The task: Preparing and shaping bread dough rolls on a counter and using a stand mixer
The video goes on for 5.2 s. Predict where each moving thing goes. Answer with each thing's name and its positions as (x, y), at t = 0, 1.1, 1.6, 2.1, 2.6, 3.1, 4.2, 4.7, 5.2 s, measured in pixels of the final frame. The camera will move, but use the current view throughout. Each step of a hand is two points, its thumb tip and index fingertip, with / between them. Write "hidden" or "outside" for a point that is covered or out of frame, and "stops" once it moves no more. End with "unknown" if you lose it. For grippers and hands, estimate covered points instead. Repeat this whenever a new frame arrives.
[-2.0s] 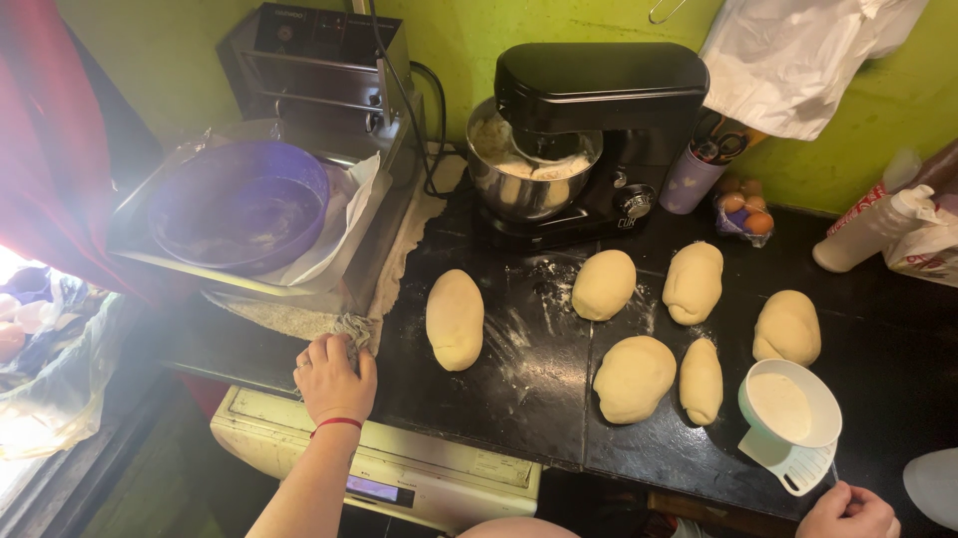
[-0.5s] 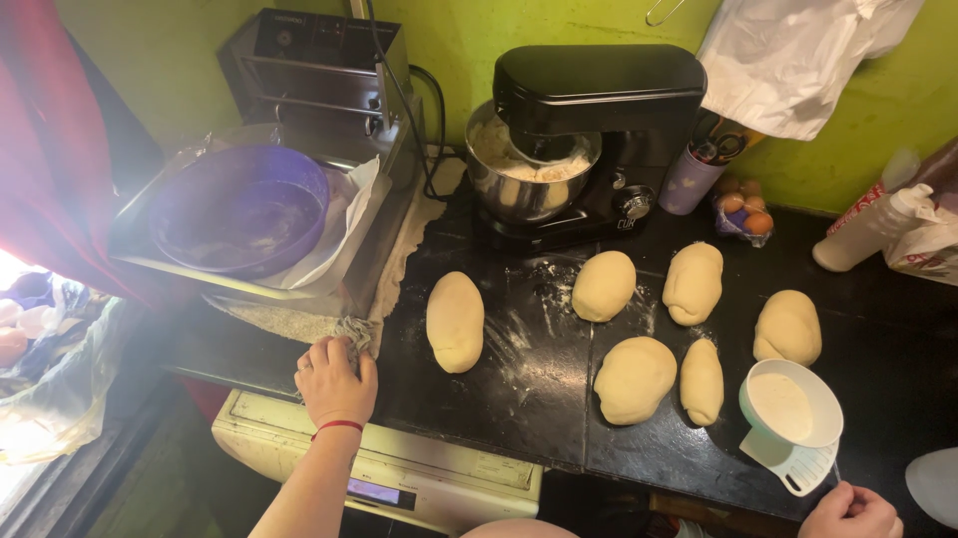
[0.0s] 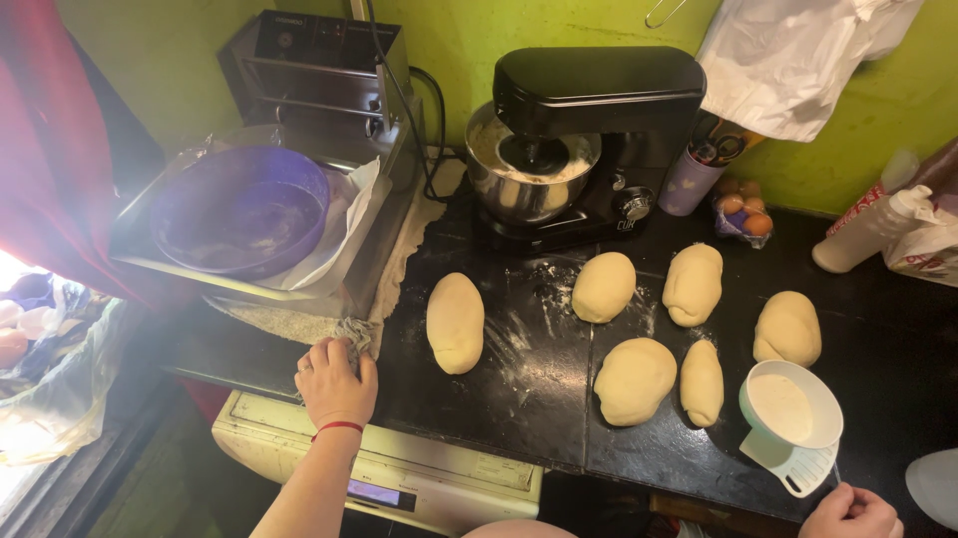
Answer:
right hand: (852, 485)/(854, 494) (852, 486)/(853, 491) (852, 490)/(853, 492) (852, 489)/(852, 491) (851, 488)/(852, 491) (852, 490)/(853, 490) outside outside outside

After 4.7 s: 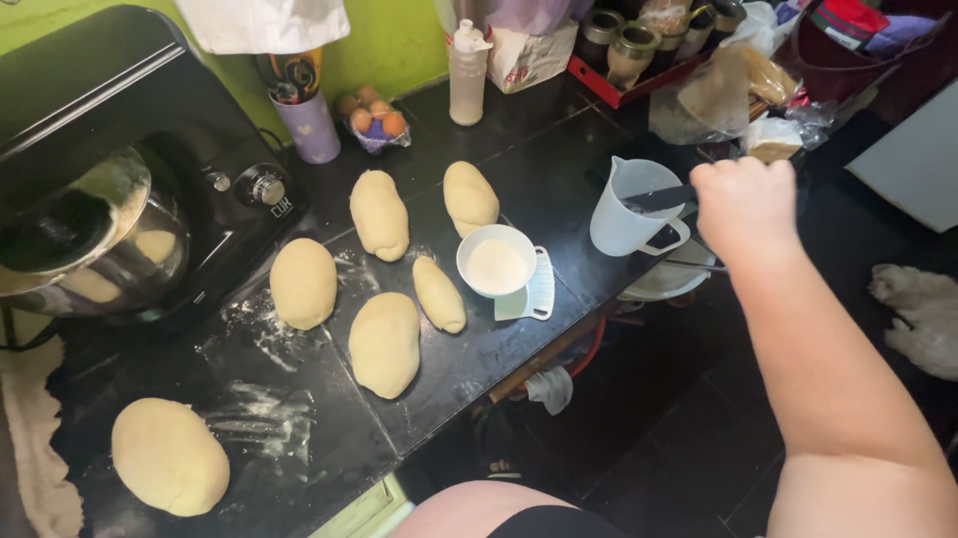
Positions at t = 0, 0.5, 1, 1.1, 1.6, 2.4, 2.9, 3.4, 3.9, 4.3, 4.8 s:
black spatula: (662, 199) (700, 206) (429, 149) (271, 183) (152, 186) (118, 207) (116, 188) (118, 199) (123, 191) (148, 212) (309, 168)
right hand: (719, 195)/(707, 192) (740, 231)/(734, 235) (499, 187)/(480, 166) (350, 200)/(336, 184) (179, 190)/(178, 159) (137, 195)/(141, 177) (137, 183)/(148, 158) (156, 194)/(148, 163) (158, 189)/(168, 163) (193, 202)/(193, 192) (375, 185)/(362, 171)

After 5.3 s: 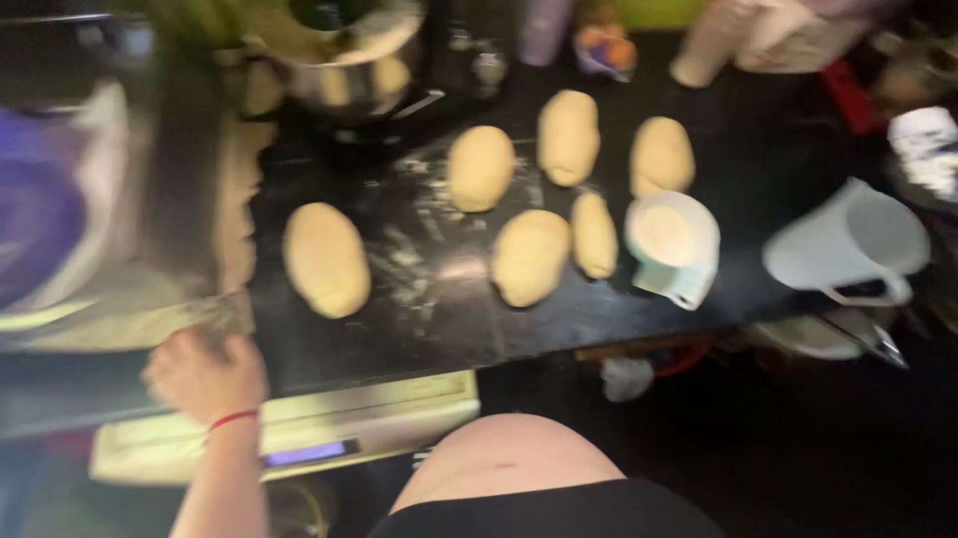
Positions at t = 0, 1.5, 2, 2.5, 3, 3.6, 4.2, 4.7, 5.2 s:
grey cloth rag: (214, 321) (201, 329) (192, 329) stops
left hand: (232, 342)/(189, 340) (225, 344)/(191, 343) (220, 346)/(190, 344) (222, 344)/(191, 342) (218, 346)/(190, 342) (221, 346)/(191, 344) (222, 346)/(191, 344) (221, 346)/(191, 344) (212, 345)/(188, 341)
right hand: (897, 214)/(886, 192) (470, 228)/(463, 221) (438, 220)/(442, 213) (403, 31)/(392, 21) (414, 63)/(388, 52) (397, 31)/(421, 31) (431, 84)/(388, 44) (435, 103)/(379, 47) (466, 81)/(511, 44)

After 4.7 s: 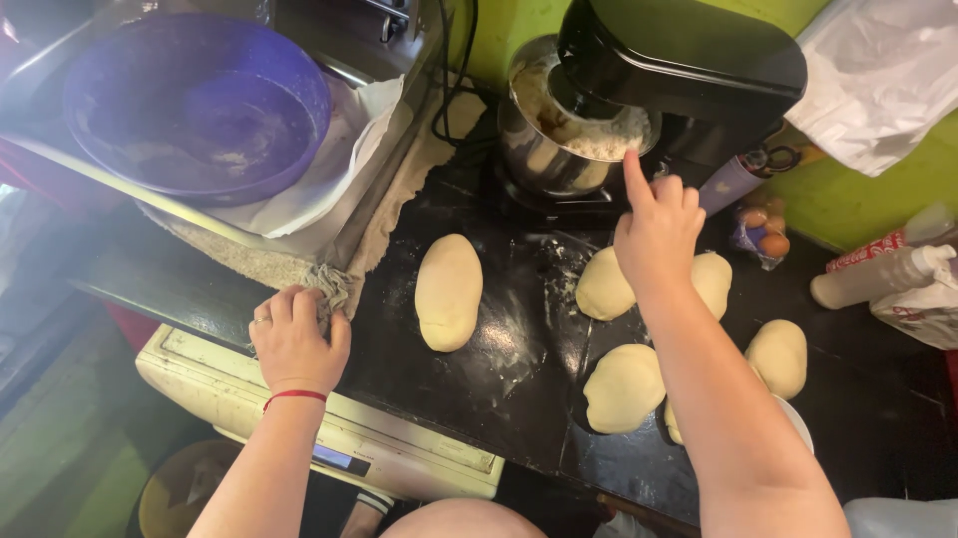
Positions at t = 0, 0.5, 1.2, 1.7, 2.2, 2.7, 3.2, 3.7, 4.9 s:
grey cloth rag: (326, 288) (327, 287) (328, 287) (329, 290) (333, 289) (329, 305) (431, 480) (475, 531) (332, 363)
left hand: (337, 316)/(318, 302) (334, 313)/(319, 299) (336, 313)/(319, 299) (337, 314)/(322, 298) (345, 310)/(325, 301) (324, 315)/(313, 334) (408, 462)/(419, 476) outside/(488, 517) (327, 369)/(325, 344)
right hand: (638, 219)/(628, 158) (654, 207)/(709, 199) (680, 200)/(701, 210) (634, 343)/(638, 322) (580, 475)/(575, 447) (550, 520)/(545, 489) outside/(485, 466) (497, 531)/(501, 535) (668, 535)/(680, 505)

